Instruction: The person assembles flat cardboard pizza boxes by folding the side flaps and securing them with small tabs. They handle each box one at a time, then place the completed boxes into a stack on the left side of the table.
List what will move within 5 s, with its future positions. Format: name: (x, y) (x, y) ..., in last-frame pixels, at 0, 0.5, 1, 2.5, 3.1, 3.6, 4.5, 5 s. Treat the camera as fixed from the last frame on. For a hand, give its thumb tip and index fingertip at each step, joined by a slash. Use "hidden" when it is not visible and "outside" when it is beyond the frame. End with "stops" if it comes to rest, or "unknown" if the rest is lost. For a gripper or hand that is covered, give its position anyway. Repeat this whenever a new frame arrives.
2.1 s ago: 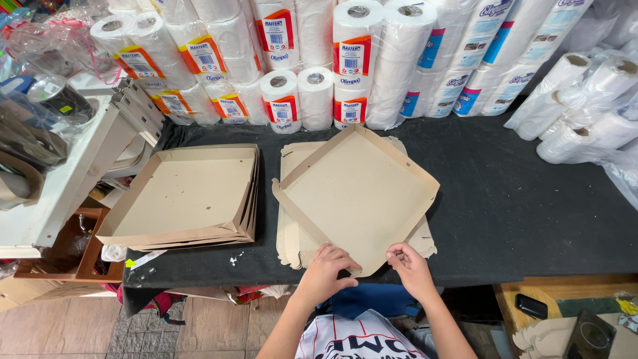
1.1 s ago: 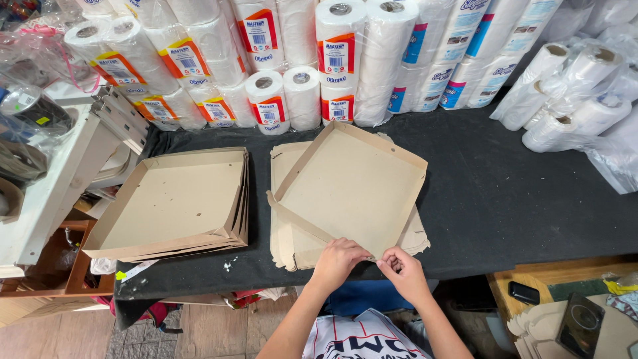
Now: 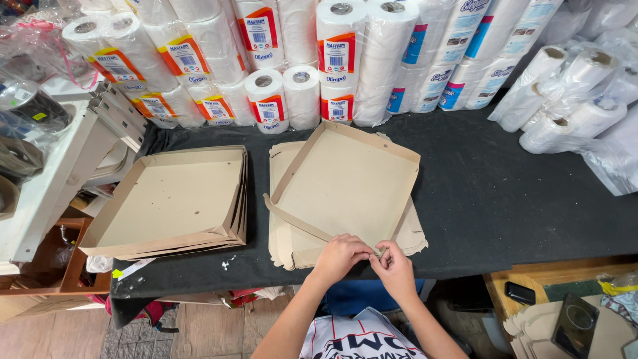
brown cardboard pizza box: (345, 189) (338, 190) (343, 191) (341, 198) (327, 198) (327, 198) (327, 199) (335, 196)
left hand: (371, 255)/(372, 254) (353, 248)/(359, 249) (336, 244)/(339, 243) (352, 261)/(349, 262) (358, 256)/(356, 259) (360, 258)/(356, 260) (345, 256)/(346, 255) (337, 248)/(336, 252)
right hand: (371, 257)/(377, 250) (374, 253)/(375, 247) (396, 242)/(394, 241) (374, 260)/(374, 241) (371, 262)/(374, 263) (372, 262)/(377, 266) (383, 251)/(385, 253) (385, 246)/(385, 232)

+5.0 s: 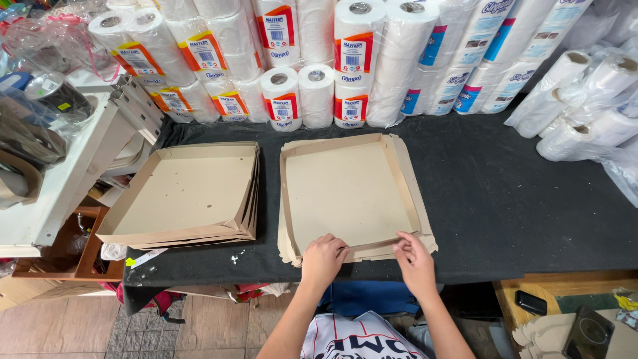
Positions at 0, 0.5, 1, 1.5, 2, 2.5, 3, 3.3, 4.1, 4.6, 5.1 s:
brown cardboard pizza box: (346, 195) (356, 199) (364, 195) (362, 192) (368, 193) (328, 183) (234, 191) (202, 191) (184, 188) (180, 193) (180, 193)
left hand: (346, 248)/(344, 251) (368, 274)/(367, 262) (368, 265)/(369, 268) (372, 257)/(371, 256) (307, 227)/(289, 206) (278, 244)/(259, 217) (183, 253)/(144, 237) (160, 257)/(112, 249) (191, 263)/(165, 240) (204, 264)/(183, 237) (274, 264)/(272, 238)
right hand: (395, 247)/(395, 234) (390, 252)/(385, 249) (394, 252)/(392, 234) (379, 267)/(388, 259) (414, 256)/(428, 254) (390, 248)/(399, 240) (306, 224)/(316, 218) (260, 221)/(273, 217) (219, 221)/(229, 217) (226, 224)/(227, 198) (325, 237)/(330, 219)

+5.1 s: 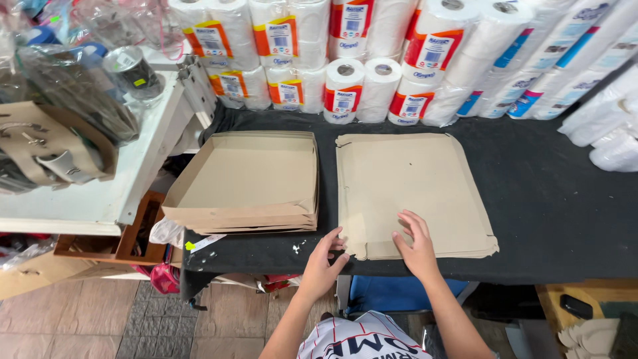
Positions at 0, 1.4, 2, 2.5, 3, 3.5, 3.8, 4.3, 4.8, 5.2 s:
brown cardboard pizza box: (411, 193) (422, 189) (427, 172) (458, 212) (421, 201) (415, 201) (413, 200) (409, 199) stops
left hand: (346, 256)/(342, 230) (366, 218)/(363, 208) (372, 234)/(372, 219) (382, 222)/(363, 187) (353, 232)/(353, 207) (397, 241)/(387, 227) (443, 279)/(437, 262) (434, 258)/(438, 258) stops
right hand: (395, 232)/(398, 214) (495, 225)/(493, 217) (502, 236)/(510, 214) (502, 220)/(516, 195) (495, 240)/(497, 220) (482, 264)/(478, 245) (490, 262)/(485, 243) (475, 251)/(481, 236) (489, 247)/(491, 235) (475, 251)/(482, 236)

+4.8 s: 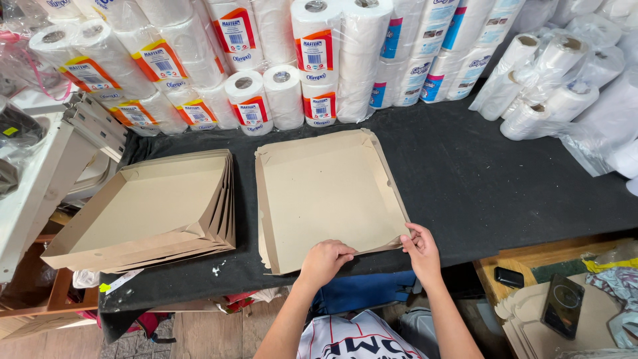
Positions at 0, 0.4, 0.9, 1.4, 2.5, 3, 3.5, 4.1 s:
brown cardboard pizza box: (327, 200) (326, 199) (328, 199) (330, 200) (336, 194) (344, 185) stops
left hand: (351, 256)/(355, 255) (351, 254)/(356, 253) (353, 255)/(358, 253) (342, 267)/(346, 254) (328, 273)/(333, 271) (370, 252)/(369, 252) (374, 251)/(377, 251) (362, 246)/(364, 246)
right hand: (403, 235)/(406, 223) (391, 241)/(398, 226) (401, 237)/(402, 228) (409, 235)/(410, 226) (347, 286)/(342, 265) (374, 258)/(380, 263) (376, 253)/(380, 248) (376, 247)/(380, 243)

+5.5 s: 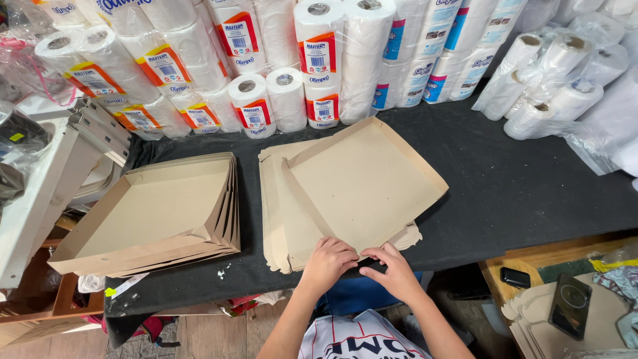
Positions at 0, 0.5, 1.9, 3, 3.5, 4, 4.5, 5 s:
brown cardboard pizza box: (362, 187) (354, 192) (335, 197) (336, 197) (344, 194) (350, 197) (354, 197) (351, 191)
left hand: (358, 263)/(356, 259) (365, 262)/(365, 261) (361, 251)/(365, 253) (356, 255)/(357, 252) (329, 259)/(328, 259) (364, 265)/(365, 263) (365, 270)/(366, 272) (379, 262)/(376, 260)
right hand: (362, 269)/(360, 256) (369, 267)/(376, 259) (394, 247)/(391, 243) (405, 240)/(405, 229) (415, 236)/(420, 215) (368, 263)/(365, 258) (384, 264)/(390, 251) (383, 264)/(385, 266)

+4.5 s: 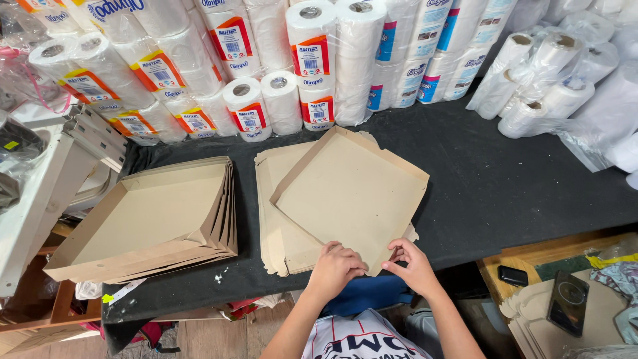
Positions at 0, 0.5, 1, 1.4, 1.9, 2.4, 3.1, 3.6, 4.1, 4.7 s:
brown cardboard pizza box: (351, 197) (348, 192) (343, 192) (336, 196) (340, 195) (342, 193) (352, 197) (332, 206) (264, 208) (134, 226)
left hand: (363, 270)/(364, 272) (377, 262)/(374, 260) (366, 254)/(368, 255) (370, 256)/(375, 256) (341, 258)/(342, 252) (341, 257)/(343, 255) (348, 263)/(348, 253) (267, 254)/(245, 225) (208, 277)/(174, 255) (86, 292)/(24, 287)
right hand: (382, 264)/(388, 251) (381, 264)/(383, 266) (383, 258)/(387, 255) (386, 252)/(387, 247) (409, 238)/(409, 228) (375, 252)/(377, 229) (382, 248)/(387, 251) (397, 249)/(395, 243) (351, 237)/(347, 226) (238, 205)/(229, 197)

